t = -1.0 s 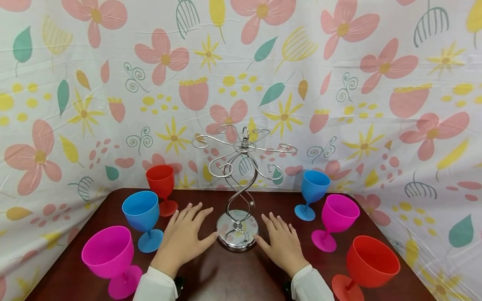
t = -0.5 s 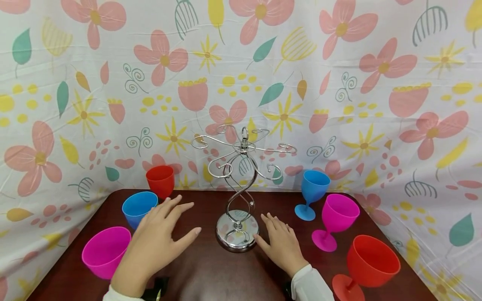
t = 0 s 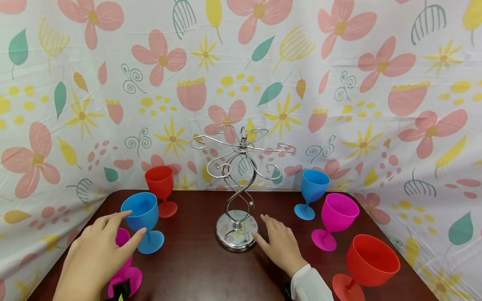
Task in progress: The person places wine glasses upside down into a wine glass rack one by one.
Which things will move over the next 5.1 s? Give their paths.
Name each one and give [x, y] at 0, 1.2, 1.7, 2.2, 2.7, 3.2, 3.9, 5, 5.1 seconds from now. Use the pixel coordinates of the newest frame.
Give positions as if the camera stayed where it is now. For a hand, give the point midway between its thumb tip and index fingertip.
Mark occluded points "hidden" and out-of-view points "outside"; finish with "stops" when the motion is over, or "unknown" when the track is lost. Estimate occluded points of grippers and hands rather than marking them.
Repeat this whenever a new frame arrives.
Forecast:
pink plastic wine glass: [120, 263] [121, 261] [147, 253] [173, 238] [188, 229] [197, 219] [222, 223] [236, 234] [238, 234]
left hand: [146, 222] [140, 257] [154, 245] [174, 233] [185, 226] [182, 214] [208, 212] [234, 228] [234, 229]
right hand: [264, 225] [264, 224] [263, 226] [255, 232] [242, 235] [243, 235] [247, 228] [248, 231] [250, 232]

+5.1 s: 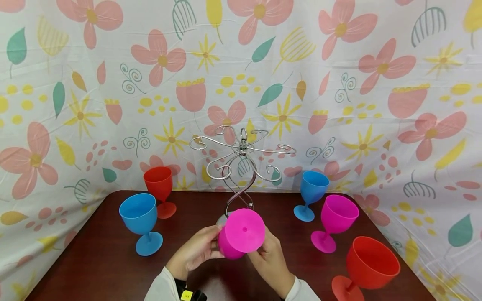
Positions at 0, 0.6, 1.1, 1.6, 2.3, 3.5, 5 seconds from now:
pink plastic wine glass: [238, 236] [251, 234] [269, 227] [274, 226] [279, 210] [261, 158] [258, 159]
left hand: [234, 230] [234, 226] [231, 200] [236, 200] stops
right hand: [249, 234] [265, 227] [280, 213] [284, 211] [292, 192] [271, 140] [268, 140]

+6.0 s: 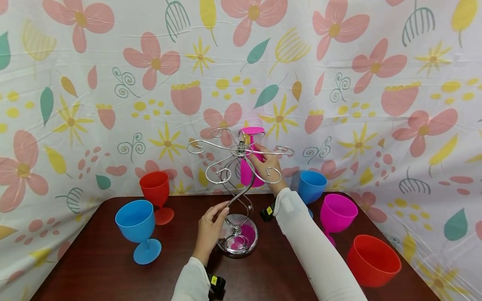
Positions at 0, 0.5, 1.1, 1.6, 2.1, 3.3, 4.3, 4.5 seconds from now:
left hand: [236, 205] [236, 205] [236, 205] [236, 206] [236, 206] [196, 198] [160, 211] [163, 215]
right hand: [259, 148] [261, 154] [265, 176] [267, 198] [266, 209] [267, 213] stops

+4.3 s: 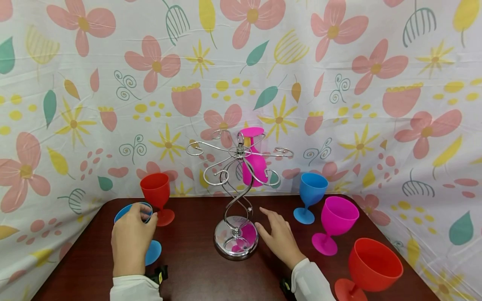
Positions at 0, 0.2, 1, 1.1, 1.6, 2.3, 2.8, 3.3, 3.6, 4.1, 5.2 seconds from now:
blue plastic wine glass: [139, 229] [142, 231] [159, 224] [160, 223] [180, 224] [205, 229] [213, 227] [216, 227] [218, 230] [227, 232] [239, 232]
left hand: [159, 212] [162, 216] [154, 210] [154, 210] [161, 206] [189, 213] [202, 215] [211, 218] [218, 220] [229, 223] [234, 221]
right hand: [265, 217] [265, 217] [266, 217] [266, 217] [266, 217] [265, 218] [265, 217] [259, 220] [246, 226] [240, 231] [251, 224]

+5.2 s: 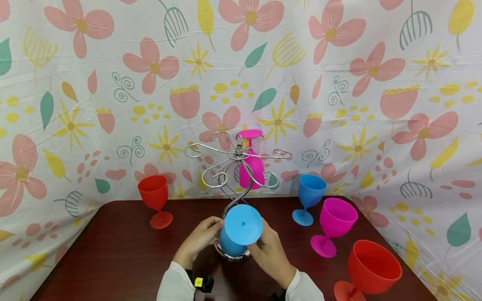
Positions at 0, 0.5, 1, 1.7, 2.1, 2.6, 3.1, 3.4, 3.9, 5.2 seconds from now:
blue plastic wine glass: [238, 234] [248, 233] [253, 232] [278, 219] [281, 198] [269, 185] [273, 187] [276, 188] [271, 184] [273, 183]
left hand: [232, 223] [232, 212] [234, 208] stops
right hand: [250, 227] [257, 220] [262, 216] [286, 199] [296, 177] [280, 164] [285, 163] [289, 165] [283, 165] [294, 188]

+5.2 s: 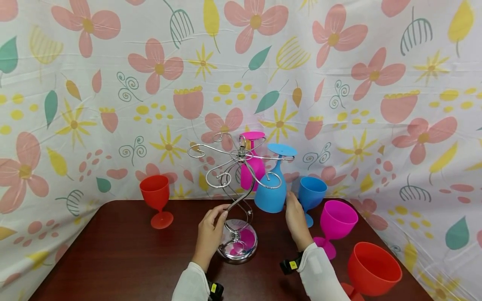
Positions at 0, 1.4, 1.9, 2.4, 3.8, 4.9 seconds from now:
red plastic wine glass: [157, 200] [157, 200] [157, 200] [157, 200] [167, 213] [204, 239]
left hand: [235, 209] [235, 210] [219, 204] [180, 186] [172, 200] [191, 220]
right hand: [296, 189] [265, 225] [263, 227] [261, 229] stops

